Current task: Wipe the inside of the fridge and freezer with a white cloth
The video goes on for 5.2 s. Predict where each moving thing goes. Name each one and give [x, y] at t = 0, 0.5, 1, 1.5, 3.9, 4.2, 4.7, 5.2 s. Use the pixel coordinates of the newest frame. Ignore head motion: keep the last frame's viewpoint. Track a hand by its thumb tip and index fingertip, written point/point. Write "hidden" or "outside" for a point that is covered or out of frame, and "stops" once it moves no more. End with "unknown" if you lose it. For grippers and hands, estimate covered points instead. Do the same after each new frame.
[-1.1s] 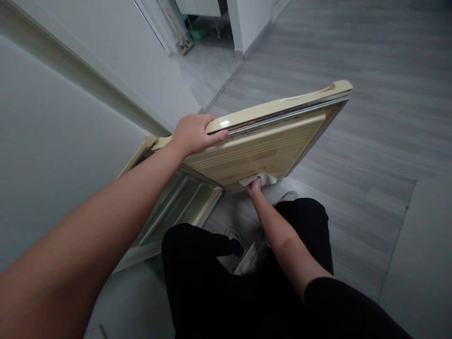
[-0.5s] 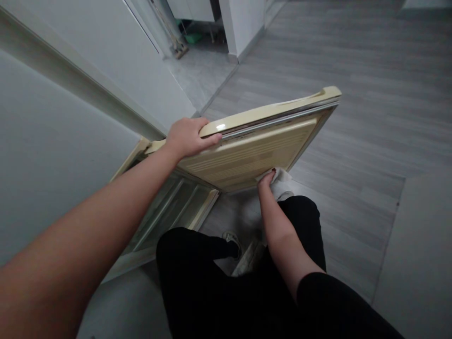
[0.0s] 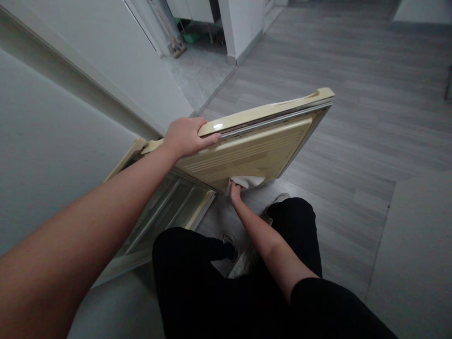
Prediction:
cream freezer door: [244, 148] [251, 147] [247, 145] [247, 143] [237, 172] [236, 172] [227, 206] [197, 269]
white cloth: [245, 182] [254, 179] [276, 165] [245, 169] [329, 109] [314, 152] [306, 208] [251, 291]
plastic pack of wipes: [244, 262] [244, 262] [244, 262] [244, 262] [244, 262] [245, 271] [264, 301] hidden
left hand: [220, 136]/[210, 134] [221, 136]/[211, 133] [220, 135]/[209, 132] [220, 133]/[209, 130] [211, 154]/[205, 141] [244, 274]/[238, 256] [272, 304]/[255, 274] unknown
right hand: [231, 179]/[230, 178] [240, 176]/[246, 175] [260, 158]/[264, 159] [223, 175]/[225, 172] [305, 135]/[306, 125] [293, 156]/[304, 148] [271, 213]/[302, 196] [235, 299]/[248, 275]

